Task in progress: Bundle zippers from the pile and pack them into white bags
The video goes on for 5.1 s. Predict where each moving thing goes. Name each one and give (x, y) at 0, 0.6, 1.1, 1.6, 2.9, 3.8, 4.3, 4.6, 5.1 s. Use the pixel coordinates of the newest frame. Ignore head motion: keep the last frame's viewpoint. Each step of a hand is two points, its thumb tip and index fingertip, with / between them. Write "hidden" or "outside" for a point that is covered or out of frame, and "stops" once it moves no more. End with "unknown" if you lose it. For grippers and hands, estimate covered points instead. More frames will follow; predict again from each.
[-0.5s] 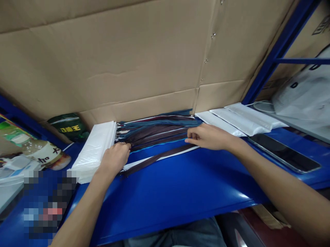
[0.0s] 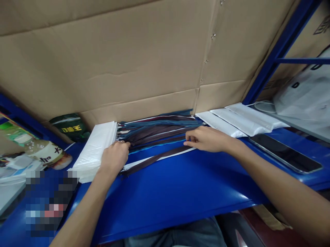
brown zipper: (158, 143) (160, 143) (166, 147) (158, 138) (161, 148) (163, 148) (163, 155) stops
left hand: (128, 148)/(129, 149) (154, 150)/(155, 147) (163, 158)/(164, 156) (129, 142)/(131, 140) (152, 155)/(150, 157) (120, 164)/(109, 174) (125, 150)/(120, 157) (123, 153)/(127, 150) (125, 149)/(128, 149)
right hand: (186, 144)/(191, 144) (170, 159)/(166, 154) (167, 158)/(168, 162) (187, 132)/(190, 136) (174, 152)/(167, 152) (210, 133)/(209, 133) (202, 129)/(207, 128) (198, 128)/(203, 130) (185, 140)/(191, 142)

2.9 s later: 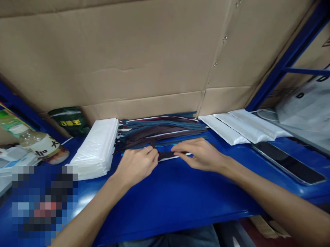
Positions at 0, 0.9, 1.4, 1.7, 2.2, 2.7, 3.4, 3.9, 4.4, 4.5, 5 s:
brown zipper: (165, 149) (167, 149) (167, 155) stops
dark teal zipper: hidden hidden (165, 143) (165, 143) (159, 144) (166, 146) (170, 143) (163, 126) (168, 132) (176, 137) (169, 146)
left hand: (155, 155)/(152, 157) (121, 162)/(110, 172) (127, 148)/(121, 155) (124, 151)/(128, 148) (126, 147)/(129, 147) (164, 158)/(166, 156) (166, 159)/(169, 160) (123, 136)/(123, 135) (144, 143)/(142, 144) (153, 150)/(150, 153) (164, 161)/(162, 161)
right hand: (178, 154)/(171, 153) (215, 136)/(213, 137) (207, 132)/(212, 131) (203, 131)/(208, 133) (189, 142)/(195, 145) (169, 165)/(167, 161) (173, 159)/(174, 163) (206, 127)/(205, 129) (192, 136)/(190, 138) (183, 145)/(180, 146) (175, 161)/(169, 161)

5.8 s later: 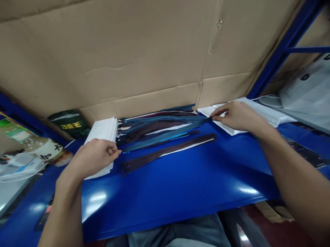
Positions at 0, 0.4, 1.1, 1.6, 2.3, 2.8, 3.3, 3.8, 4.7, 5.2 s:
dark teal zipper: (165, 137) (168, 147) (166, 149) stops
dark brown zipper: hidden hidden (162, 137) (160, 137) (168, 140) (169, 141) (164, 141) (160, 128) (162, 144) (168, 136)
right hand: (217, 118)/(212, 119) (216, 127)/(213, 128) (203, 128)/(207, 128) (179, 142)/(175, 137) (170, 158)/(171, 159) (169, 160)/(168, 160) (176, 143)/(176, 146) (203, 118)/(204, 121) (176, 149)/(171, 151) (222, 122)/(217, 118)

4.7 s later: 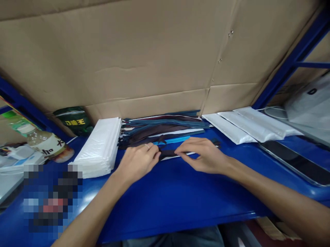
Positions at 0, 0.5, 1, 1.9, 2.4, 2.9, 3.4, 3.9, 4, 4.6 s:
dark brown zipper: (168, 148) (174, 140) (172, 153) (170, 153) (170, 153) (170, 153) (170, 153) (170, 153) (170, 153) hidden
light blue zipper: (165, 142) (165, 142) (165, 142) (165, 135) (188, 141) (167, 131) (154, 145) (168, 149) (165, 143) (165, 152)
left hand: (156, 153)/(153, 155) (122, 150)/(117, 156) (127, 159)/(119, 166) (144, 142)/(147, 140) (171, 158)/(173, 156) (132, 137)/(133, 136) (169, 165)/(166, 163) (153, 151)/(152, 152) (138, 145)/(136, 148) (126, 158)/(121, 163)
right hand: (182, 154)/(176, 155) (229, 130)/(224, 125) unknown

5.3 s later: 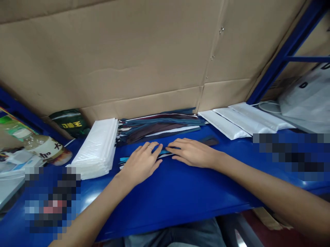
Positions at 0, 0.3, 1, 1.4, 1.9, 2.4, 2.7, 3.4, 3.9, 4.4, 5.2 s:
bundle of zippers: (165, 154) (168, 152) (169, 155) (174, 152) (181, 144) (180, 128) (178, 132) (181, 143) (179, 140) (177, 137) (177, 131)
left hand: (160, 159)/(163, 146) (159, 156)/(164, 154) (169, 155)/(166, 162) (162, 158)/(164, 163) (187, 137)/(179, 154) (173, 102)/(191, 117) (171, 110)/(185, 124) (174, 116)/(180, 122) (172, 116)/(176, 119) (168, 119)/(172, 122) (167, 118)/(172, 123)
right hand: (174, 158)/(166, 151) (174, 154)/(170, 152) (175, 154)/(178, 159) (193, 150)/(196, 157) (188, 143)/(186, 153) (189, 132)/(185, 142) (187, 131)/(184, 141) (183, 134)/(177, 136) (171, 156)/(173, 158) (172, 147)/(171, 137) (180, 137)/(179, 145)

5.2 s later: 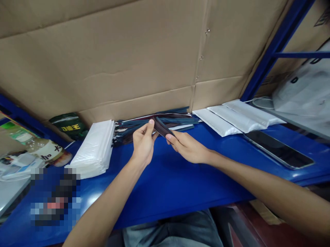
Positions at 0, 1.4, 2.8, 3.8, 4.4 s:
bundle of zippers: (165, 131) (167, 129) (174, 133) (175, 158) (175, 146)
white padded bag: (94, 143) (97, 144) (148, 165) (145, 163) (143, 160)
left hand: (155, 119)/(160, 124) (92, 156)/(90, 158) (168, 173)/(166, 148) (167, 167)/(171, 158) (162, 161)/(163, 149)
right hand: (167, 136)/(168, 144) (170, 132)/(173, 142) (180, 137)/(187, 144) (173, 164)/(174, 161) (177, 152)/(171, 150)

